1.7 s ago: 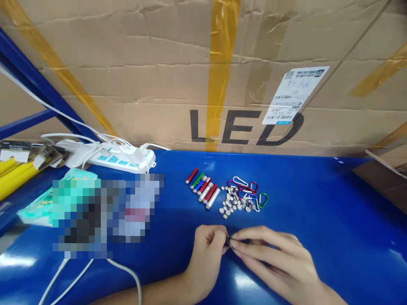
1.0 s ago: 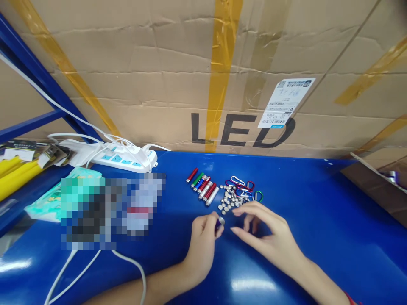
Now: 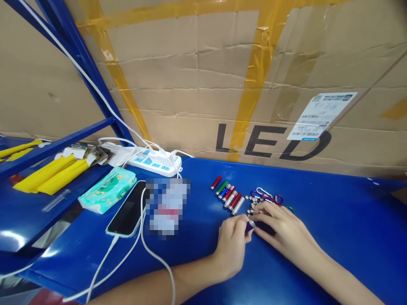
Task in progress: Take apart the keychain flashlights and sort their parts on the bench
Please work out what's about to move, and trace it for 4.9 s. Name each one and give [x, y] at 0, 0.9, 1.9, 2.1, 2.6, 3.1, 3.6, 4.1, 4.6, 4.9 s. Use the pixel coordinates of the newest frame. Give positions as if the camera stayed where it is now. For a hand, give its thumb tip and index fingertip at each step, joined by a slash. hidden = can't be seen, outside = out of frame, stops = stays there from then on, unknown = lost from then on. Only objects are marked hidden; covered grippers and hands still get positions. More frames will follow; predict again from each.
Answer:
purple flashlight body: [249, 226] [254, 227] [249, 230] [250, 229] [252, 221] [243, 220] [252, 228] [254, 226] [254, 223] [250, 221]
silver end cap with ring: hidden hidden hidden [265, 217] [273, 215] [265, 223] [268, 232] [266, 232] [266, 226] [262, 222]
silver button battery: [251, 218] [263, 226] [252, 230] [253, 228] hidden hidden hidden hidden hidden hidden
left hand: [245, 214]/[244, 231] [257, 215]/[247, 232] [255, 218]/[246, 233] [254, 217]/[247, 232] [256, 207]/[250, 224] [256, 215]/[254, 222] [263, 228]/[257, 232] [262, 227]/[270, 228] [263, 226]/[267, 220] [259, 222]/[263, 221]
right hand: [254, 222]/[252, 222] [271, 233]/[265, 228] [269, 217]/[267, 214] [270, 218]/[267, 220] [276, 214]/[271, 214] [268, 225]/[268, 228] [269, 233]/[273, 240] [263, 231]/[268, 239] [266, 225]/[270, 235] [263, 223]/[266, 227]

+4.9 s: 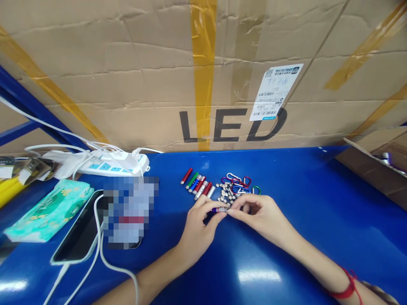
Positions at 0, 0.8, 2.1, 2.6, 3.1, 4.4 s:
purple flashlight body: [216, 211] [221, 213] [222, 210] [210, 205] [213, 209] [227, 219]
silver end cap with ring: [228, 209] [233, 212] [231, 208] [228, 210] [231, 213] [237, 217]
left hand: [224, 210]/[229, 207] [223, 214]/[233, 209] [225, 212]/[232, 204] [217, 203]/[219, 199] [220, 207]/[224, 205] [229, 218]/[237, 221]
right hand: [227, 210]/[231, 213] [238, 211]/[235, 214] [232, 206]/[237, 210] [234, 214]/[230, 207] [235, 214]/[232, 213] [237, 221]/[237, 218]

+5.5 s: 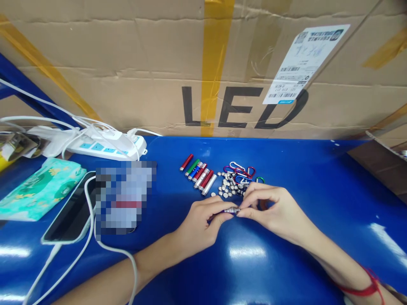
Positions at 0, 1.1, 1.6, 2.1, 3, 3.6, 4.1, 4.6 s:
purple flashlight body: [226, 211] [220, 206] [221, 209] [222, 212] [222, 210] [220, 205] [219, 200] [220, 210]
silver end cap with ring: [237, 210] [233, 205] [234, 210] [236, 212] [234, 211] [232, 205] [230, 194] [233, 208]
left hand: [231, 211]/[241, 214] [229, 208]/[237, 202] [228, 211]/[233, 211] [230, 214]/[233, 215] [227, 212]/[233, 211] [230, 208]/[235, 198] [230, 208]/[233, 192] [229, 210]/[240, 208]
right hand: [234, 209]/[240, 213] [234, 206]/[239, 211] [237, 208]/[237, 211] [240, 208]/[238, 215] [230, 208]/[235, 210] [239, 199]/[239, 197] [248, 184]/[246, 172] [247, 185]/[243, 183]

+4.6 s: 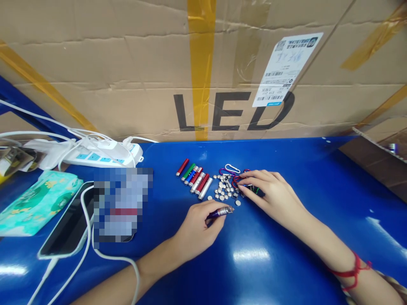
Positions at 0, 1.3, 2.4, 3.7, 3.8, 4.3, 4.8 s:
purple flashlight body: [217, 213] [215, 212] [203, 200] [218, 212] [219, 212] [213, 201] [223, 195]
silver end cap with ring: [229, 210] [227, 206] [203, 191] [225, 208] [225, 209] [221, 197] hidden
purple carabiner: [225, 173] [227, 178] [221, 204] [230, 200] [227, 202] [227, 200] hidden
left hand: [226, 213]/[236, 210] [222, 211]/[231, 214] [214, 197]/[208, 207] [223, 211]/[223, 220] [224, 211]/[224, 221] [216, 200]/[222, 197] [217, 206]/[213, 195]
right hand: [242, 187]/[238, 185] [232, 182]/[232, 182] [230, 211]/[223, 206] [235, 205]/[230, 197] [233, 208]/[227, 199] [229, 214]/[220, 186] [239, 194]/[228, 182]

